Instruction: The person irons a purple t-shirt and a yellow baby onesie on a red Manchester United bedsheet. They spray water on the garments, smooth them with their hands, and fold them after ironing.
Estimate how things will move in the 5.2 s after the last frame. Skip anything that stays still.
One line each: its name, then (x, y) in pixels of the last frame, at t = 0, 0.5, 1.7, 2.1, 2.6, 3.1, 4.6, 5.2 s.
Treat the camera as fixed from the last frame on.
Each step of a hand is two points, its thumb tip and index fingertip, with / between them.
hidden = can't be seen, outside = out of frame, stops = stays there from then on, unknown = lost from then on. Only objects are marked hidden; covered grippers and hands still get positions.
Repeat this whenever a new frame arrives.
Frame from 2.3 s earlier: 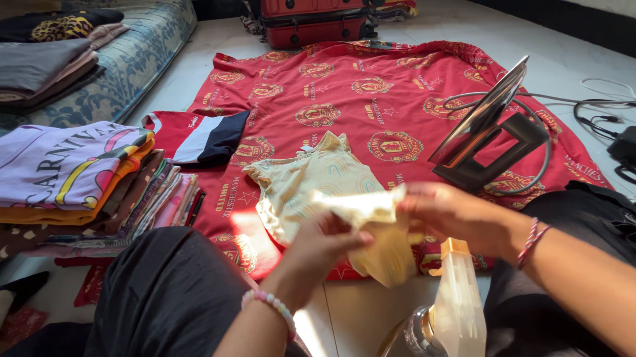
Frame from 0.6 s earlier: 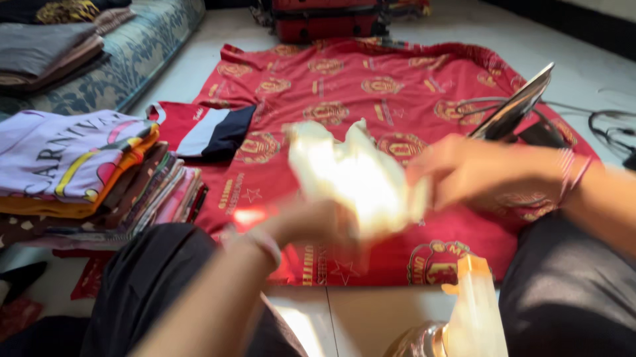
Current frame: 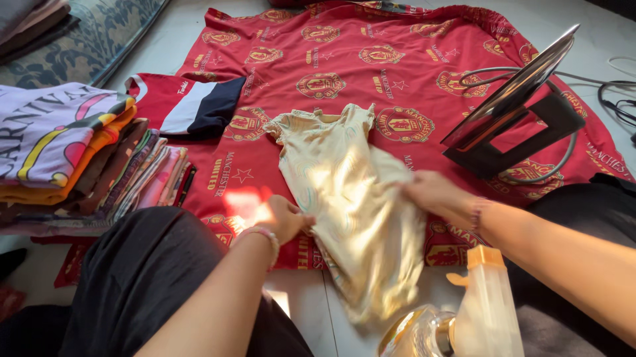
yellow baby onesie: (348, 203) (381, 224) (374, 82) (342, 160) (347, 112) (348, 182) (357, 184) (343, 180)
black electric iron: (517, 114) (517, 114) (517, 114) (517, 114) (517, 114) (517, 114) (502, 100) (344, 135)
left hand: (308, 216)/(297, 213) (323, 220)/(303, 213) outside (203, 50)/(199, 34) (207, 149)/(205, 147) (311, 218)/(300, 221) (273, 181)/(253, 162) (284, 136)/(265, 150)
right hand: (404, 185)/(402, 192) (456, 216)/(450, 233) (570, 98)/(557, 98) (477, 110)/(469, 104) (455, 163)/(456, 144) (430, 210)/(429, 194) (520, 89)/(523, 93) (361, 167)/(374, 150)

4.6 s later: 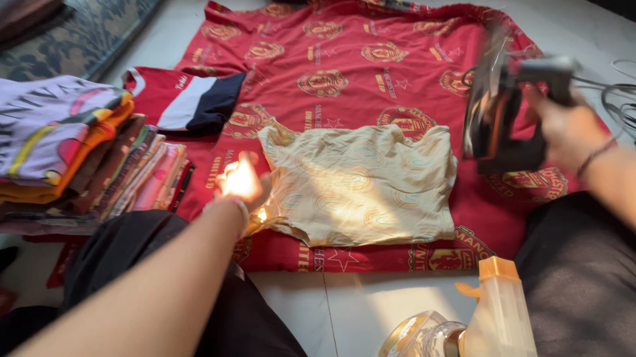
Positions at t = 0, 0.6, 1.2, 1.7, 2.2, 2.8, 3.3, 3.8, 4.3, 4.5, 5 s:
yellow baby onesie: (358, 185) (343, 180) (342, 195) (343, 186) (349, 192) (340, 177) (342, 173) (347, 175) (333, 186) (339, 181) (356, 185)
black electric iron: (512, 104) (366, 161) (354, 136) (363, 131) (341, 174) (333, 199) (333, 217) (345, 228) (392, 170) (414, 139) (539, 111)
left hand: (272, 180)/(252, 160) (284, 133)/(263, 146) (276, 150)/(267, 146) (273, 162)/(270, 160) (244, 199)/(239, 197) (230, 202)/(225, 199) (235, 216)/(231, 213) (235, 220)/(232, 216) (237, 218)/(235, 215) (232, 213)/(231, 210) (246, 207)/(243, 196)
right hand: (527, 92)/(529, 96) (364, 169)/(376, 151) (349, 133)/(371, 120) (351, 118)/(377, 108) (334, 155)/(357, 142) (329, 182)/(349, 169) (328, 204)/(340, 191) (324, 206)/(349, 189) (375, 144)/(400, 141) (407, 110)/(422, 120) (554, 111)/(557, 109)

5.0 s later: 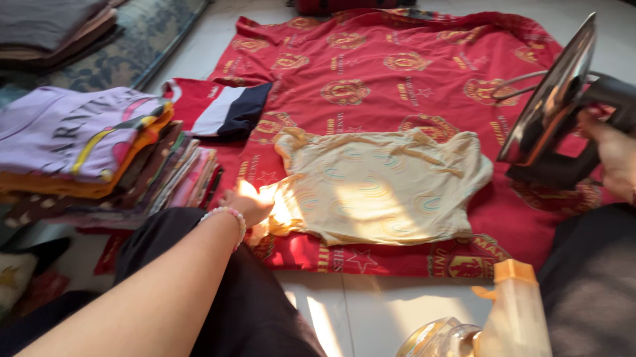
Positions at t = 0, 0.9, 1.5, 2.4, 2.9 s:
yellow baby onesie: (373, 188) (358, 183) (371, 185) (366, 184) (362, 185)
black electric iron: (561, 114) (572, 131) stops
left hand: (265, 209)/(262, 198) (283, 153)/(284, 151) (345, 149)/(347, 143) (270, 123)/(264, 116) (272, 195)/(265, 205)
right hand: (579, 114)/(582, 112) (616, 171)/(635, 159) (346, 122)/(347, 124) (353, 162)/(352, 160) (406, 228)/(404, 216)

